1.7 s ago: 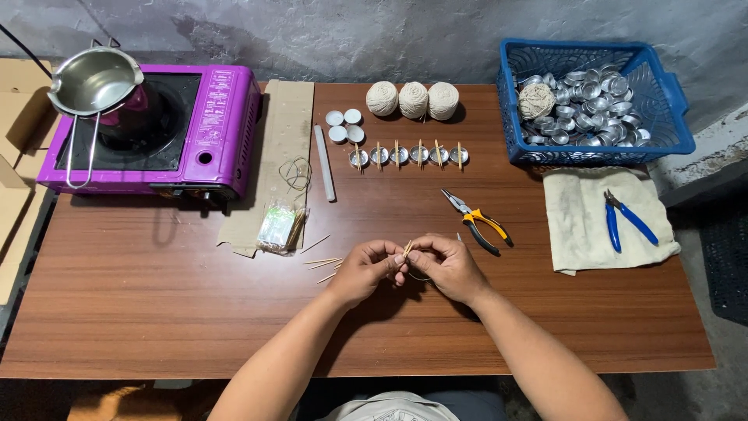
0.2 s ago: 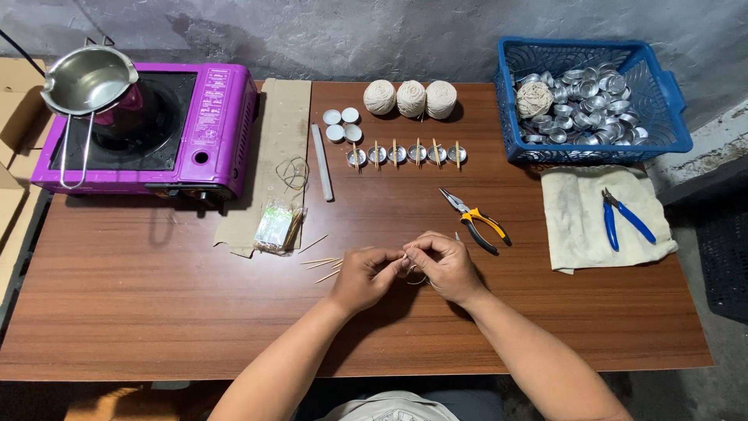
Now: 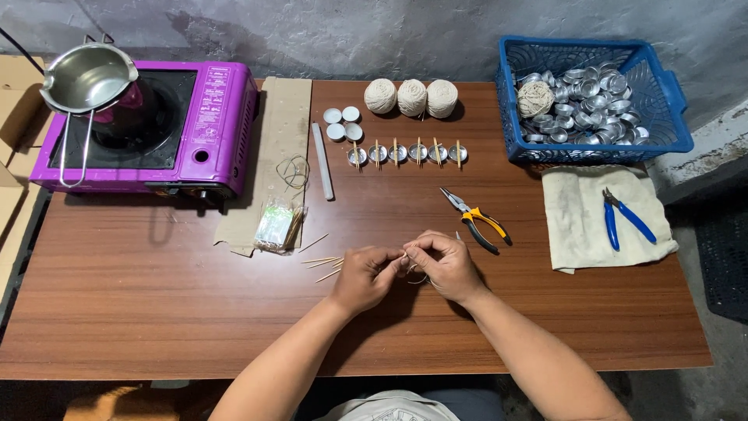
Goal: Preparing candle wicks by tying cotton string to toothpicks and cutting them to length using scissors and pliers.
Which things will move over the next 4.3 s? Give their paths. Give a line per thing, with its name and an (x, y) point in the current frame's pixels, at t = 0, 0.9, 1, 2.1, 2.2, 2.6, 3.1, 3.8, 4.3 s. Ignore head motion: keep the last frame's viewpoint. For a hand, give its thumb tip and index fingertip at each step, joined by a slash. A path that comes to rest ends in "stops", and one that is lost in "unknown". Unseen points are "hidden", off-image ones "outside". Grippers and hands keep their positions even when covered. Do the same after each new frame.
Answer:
pair of wooden toothpicks: (404, 256) (389, 245) (393, 245) (406, 261) (407, 265) (407, 264) stops
cotton wick string: (415, 276) (414, 267) (412, 271) (407, 266) stops
left hand: (408, 260)/(413, 257) (393, 246)/(395, 245) (394, 246)/(396, 246) (406, 265)/(408, 260) (408, 269)/(412, 264) (406, 270)/(411, 264) (407, 266)/(411, 265) stops
right hand: (404, 251)/(403, 254) (426, 237)/(420, 230) (424, 241)/(415, 238) (412, 257)/(410, 254) (412, 256)/(409, 253) (409, 257)/(404, 231) (409, 255)/(403, 248) (406, 269)/(400, 252) (406, 271)/(400, 254)

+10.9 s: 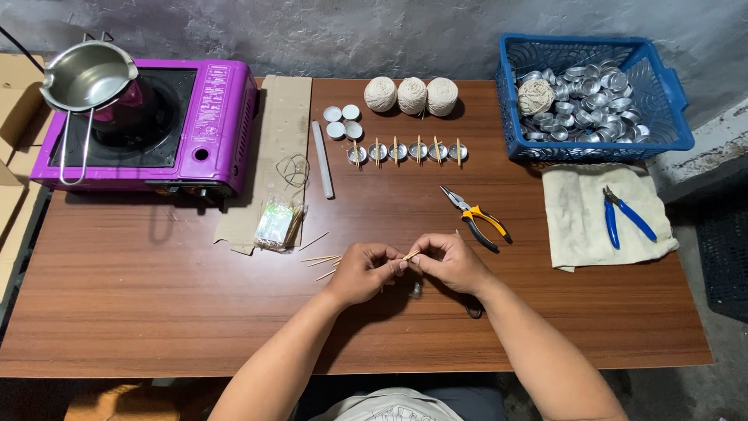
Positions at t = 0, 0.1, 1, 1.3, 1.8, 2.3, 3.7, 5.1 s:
cotton wick string: (414, 274) (417, 274) (416, 273) (410, 272) (406, 270) (406, 273) (390, 270) (410, 244)
left hand: (405, 263)/(407, 260) (406, 264)/(408, 261) (407, 268)/(407, 268) (406, 271)/(405, 272) (404, 268)/(402, 270) (405, 271)/(403, 274) (396, 248)/(402, 250) (414, 265)/(413, 258)
right hand: (411, 260)/(408, 260) (413, 262)/(411, 263) (412, 262)/(413, 266) (410, 263)/(412, 267) (407, 261)/(407, 262) (409, 263)/(411, 267) (411, 262)/(412, 266) (421, 240)/(423, 243)

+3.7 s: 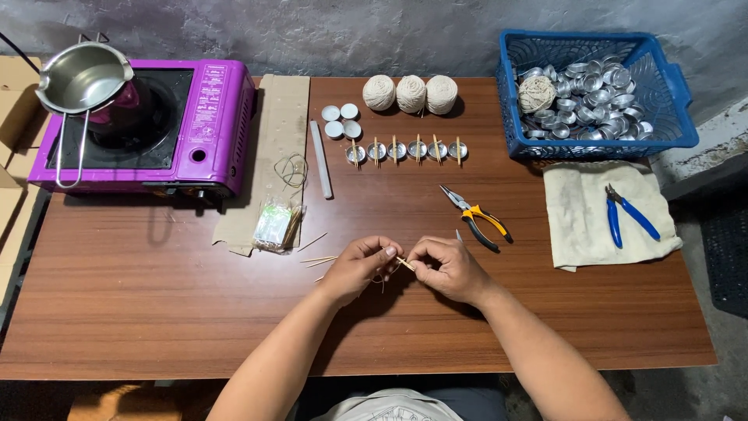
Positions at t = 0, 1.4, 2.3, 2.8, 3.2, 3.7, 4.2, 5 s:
pair of wooden toothpicks: (404, 262) (412, 245) (416, 261) (415, 257) stops
cotton wick string: (389, 271) (409, 245) (410, 258) (410, 255) (415, 262) (412, 258) stops
left hand: (395, 248)/(402, 251) (414, 266)/(413, 258) (402, 261)/(404, 267) (403, 261)/(405, 257) (410, 265)/(407, 256) (406, 259)/(403, 251) stops
right hand: (410, 263)/(411, 267) (420, 241)/(422, 244) (418, 262)/(424, 269) (420, 257)/(420, 263) (421, 257)/(418, 259) (417, 251)/(413, 245) (413, 253)/(410, 250) (412, 253)/(412, 253)

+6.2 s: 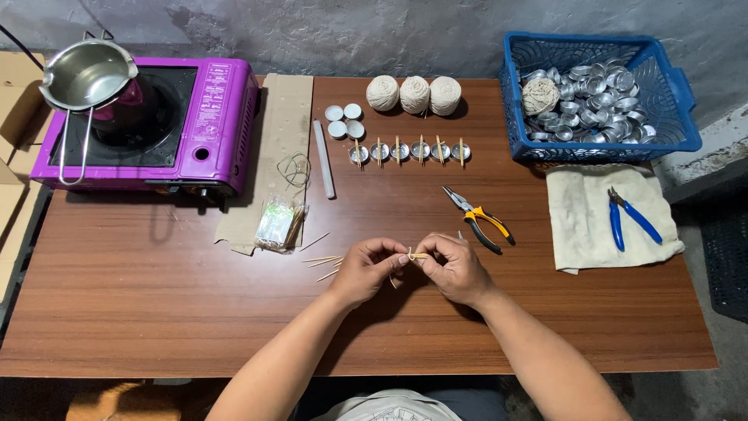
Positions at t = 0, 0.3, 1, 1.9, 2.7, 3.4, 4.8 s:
pair of wooden toothpicks: (416, 255) (409, 261) (416, 264) (410, 260) (421, 258) (413, 248) (392, 230)
cotton wick string: (409, 257) (400, 267) (411, 255) (405, 244) (418, 253) (419, 242) (393, 238)
left hand: (408, 258)/(406, 251) (405, 262)/(402, 243) (418, 277)/(417, 268) (397, 249)/(396, 247) (404, 254)/(409, 255) (396, 254)/(401, 252) (391, 239)/(392, 236)
right hand: (417, 254)/(418, 261) (415, 263)/(417, 271) (412, 262)/(415, 264) (413, 261)/(414, 266) (420, 262)/(416, 262) (417, 251)/(415, 244) (412, 262)/(412, 252)

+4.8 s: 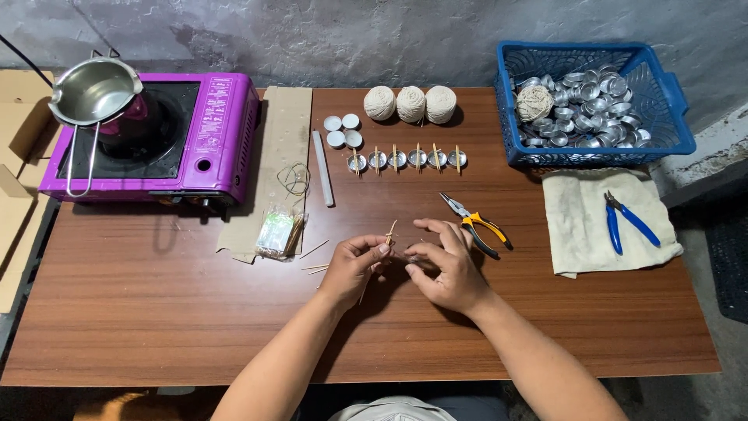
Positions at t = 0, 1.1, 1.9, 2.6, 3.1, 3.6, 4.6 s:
pair of wooden toothpicks: (389, 236) (415, 257) (410, 260) (411, 252) (399, 245) stops
cotton wick string: (390, 243) (412, 257) (413, 256) (414, 254) (404, 261) (407, 266) (405, 269)
black-handled scissors: (468, 286) (468, 286) (468, 286) (468, 286) (468, 286) (476, 288) (447, 305)
left hand: (389, 245)/(390, 241) (406, 265)/(409, 259) (399, 264)/(405, 256) (397, 262)/(400, 237) (391, 253)/(398, 249) (394, 255)/(401, 253) (394, 259)/(400, 255)
right hand: (409, 268)/(409, 257) (419, 257)/(421, 260) (419, 255)/(421, 259) (418, 251)/(422, 254) (440, 233)/(438, 226) (474, 312)/(480, 283) (442, 316)/(426, 298)

